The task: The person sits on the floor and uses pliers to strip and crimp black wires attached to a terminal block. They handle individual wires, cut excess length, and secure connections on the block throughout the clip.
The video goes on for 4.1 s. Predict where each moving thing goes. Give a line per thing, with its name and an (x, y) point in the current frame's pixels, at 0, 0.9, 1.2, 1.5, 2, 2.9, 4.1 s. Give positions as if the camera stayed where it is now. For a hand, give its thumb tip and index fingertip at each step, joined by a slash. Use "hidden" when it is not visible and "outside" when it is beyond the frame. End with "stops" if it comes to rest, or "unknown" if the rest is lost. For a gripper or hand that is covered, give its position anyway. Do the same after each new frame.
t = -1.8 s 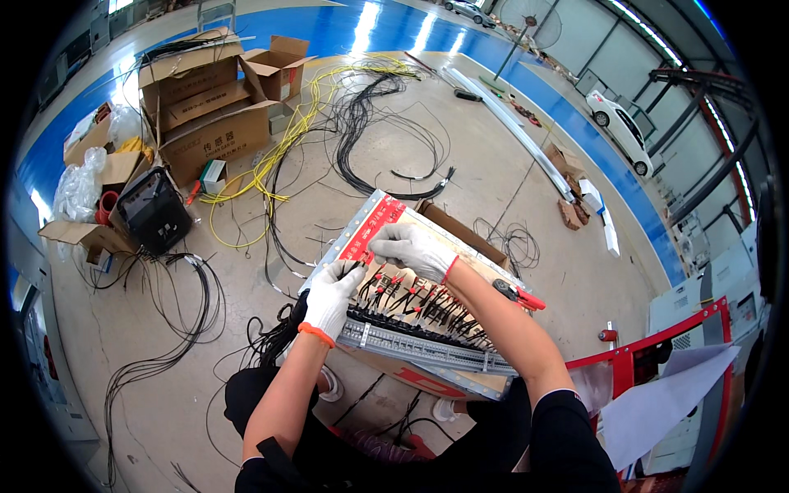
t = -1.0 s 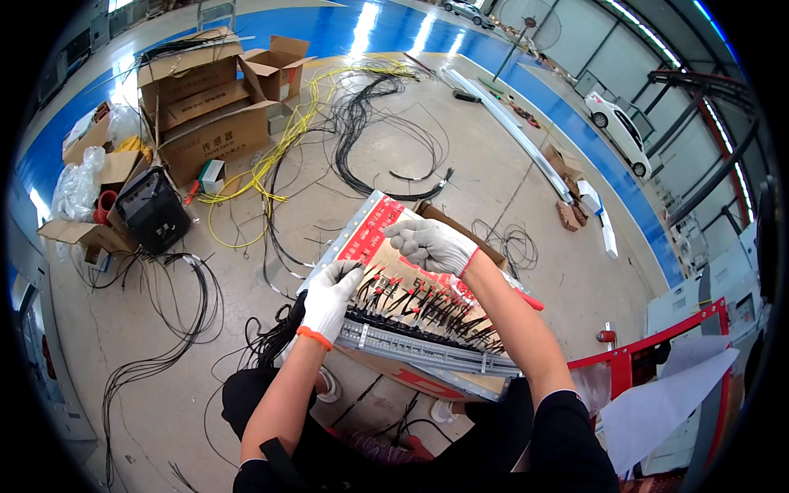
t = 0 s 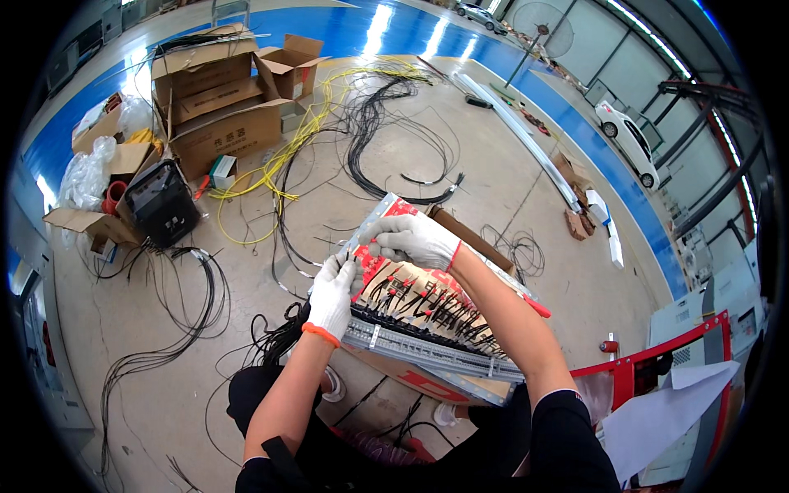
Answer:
right hand: (376, 239)/(366, 242) (369, 239)/(371, 238) (369, 236)/(369, 234) (365, 246)/(368, 242) (377, 238)/(369, 241) (363, 246)/(360, 246) (361, 247)/(360, 242)

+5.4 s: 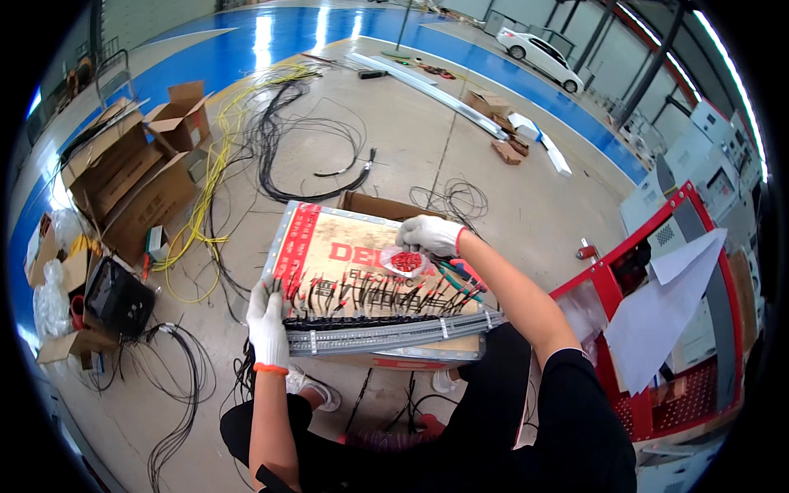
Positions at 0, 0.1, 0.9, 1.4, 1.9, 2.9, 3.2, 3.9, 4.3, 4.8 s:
red and blue crimping pliers: hidden hidden (463, 242) (539, 360) (484, 441) (499, 322) (498, 324) (486, 328) (508, 326) (495, 324)
left hand: (275, 295)/(270, 278) (274, 306)/(260, 282) (438, 420)/(435, 414) (439, 331)/(426, 305) (456, 316)/(438, 295) (466, 304)/(466, 300) (470, 304)/(465, 305) (469, 307)/(467, 308) (460, 304)/(456, 295) (463, 308)/(461, 300)
right hand: (400, 237)/(395, 246) (412, 247)/(403, 255) (464, 256)/(468, 243) (538, 376)/(535, 375) (506, 452)/(473, 448) (498, 340)/(487, 340) (495, 347)/(486, 343) (472, 351)/(474, 342) (504, 340)/(489, 341) (492, 341)/(485, 345)

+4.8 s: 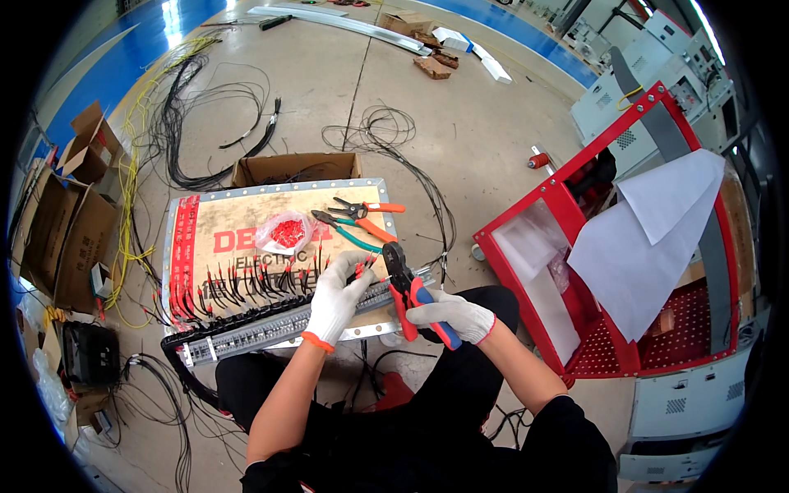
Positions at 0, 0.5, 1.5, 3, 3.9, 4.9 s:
left hand: (369, 273)/(367, 261) (373, 277)/(372, 268) (369, 275)/(372, 265) (376, 276)/(375, 276) (362, 277)/(360, 267) (372, 282)/(367, 278)
right hand: (408, 312)/(408, 311) (403, 320)/(408, 296) (414, 307)/(402, 306) (393, 323)/(403, 305) (390, 310)/(394, 312) (392, 325)/(403, 294)

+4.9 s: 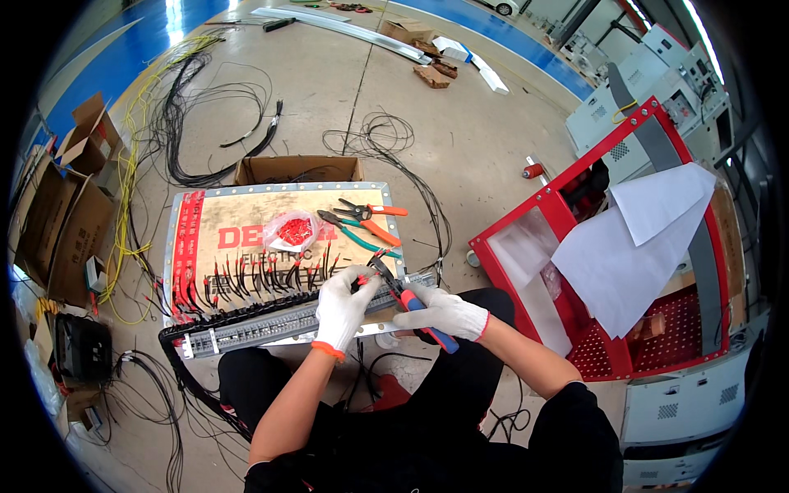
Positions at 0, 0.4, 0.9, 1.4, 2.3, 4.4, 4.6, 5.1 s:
red and blue crimping pliers: (404, 297) (403, 296) (422, 351) (423, 386) (407, 302) (400, 298) (396, 296) (411, 307)
left hand: (376, 280)/(371, 277) (379, 285)/(374, 279) (356, 278)/(351, 271) (365, 280)/(355, 270) (377, 284)/(374, 279) (368, 282)/(367, 275) (368, 282)/(367, 276) (355, 277)/(352, 266)
right hand: (397, 321)/(405, 294) (397, 324)/(405, 311) (425, 360)/(406, 358) (428, 399)/(415, 403) (404, 327)/(403, 315) (396, 324)/(399, 309) (391, 326)/(401, 299) (407, 317)/(393, 315)

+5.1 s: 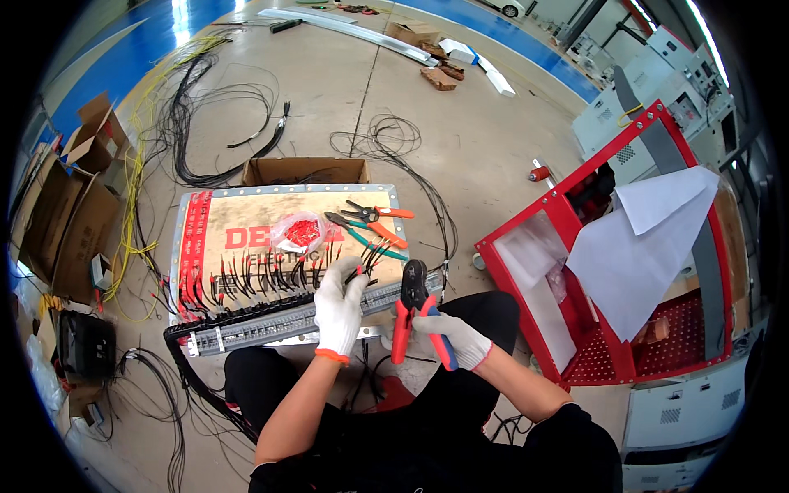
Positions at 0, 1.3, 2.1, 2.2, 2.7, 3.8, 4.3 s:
red and blue crimping pliers: (417, 308) (406, 300) (398, 300) (398, 308) (396, 317) (403, 300) (388, 306)
left hand: (361, 279)/(358, 267) (375, 287)/(370, 283) (373, 290)/(369, 285) (371, 288)/(366, 280) (358, 279)/(357, 272) (363, 281)/(363, 275) (355, 277)/(354, 273)
right hand: (412, 319)/(399, 316) (400, 319)/(401, 317) (392, 328)/(399, 311) (393, 325)/(393, 316) (393, 331)/(392, 328) (398, 314)/(394, 314) (390, 328)/(384, 316)

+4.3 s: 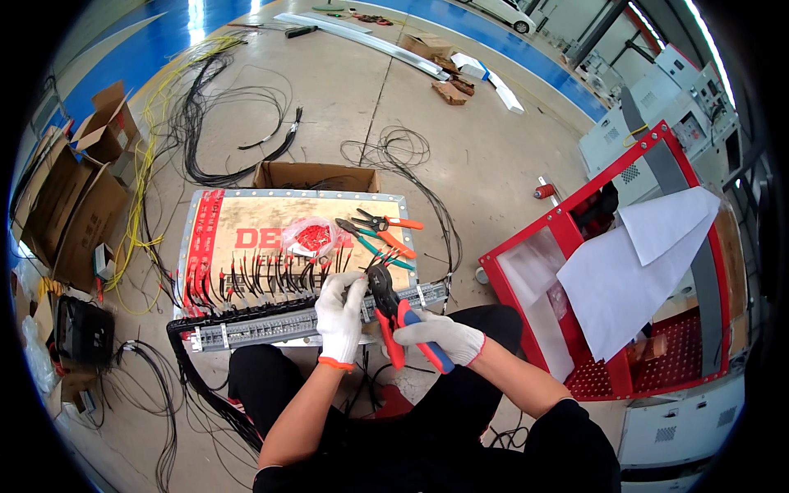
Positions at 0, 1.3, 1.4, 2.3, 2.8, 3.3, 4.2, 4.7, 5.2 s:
red and blue crimping pliers: (394, 313) (412, 351) (414, 375) (388, 299) (390, 294) (388, 289) (389, 287) (388, 288) (396, 296)
left hand: (363, 284)/(363, 280) (331, 293)/(327, 282) (323, 294)/(319, 281) (349, 273)/(350, 269) (358, 279)/(356, 272) (359, 279)/(358, 274) (355, 277)/(357, 271) (357, 279)/(359, 275) (343, 278)/(340, 267)
right hand: (397, 334)/(390, 323) (417, 361)/(391, 359) (421, 385)/(396, 384) (386, 321)/(386, 317) (393, 319)/(392, 311) (390, 317)/(397, 302) (391, 313)/(392, 301) (388, 315)/(395, 296) (397, 311)/(384, 314)

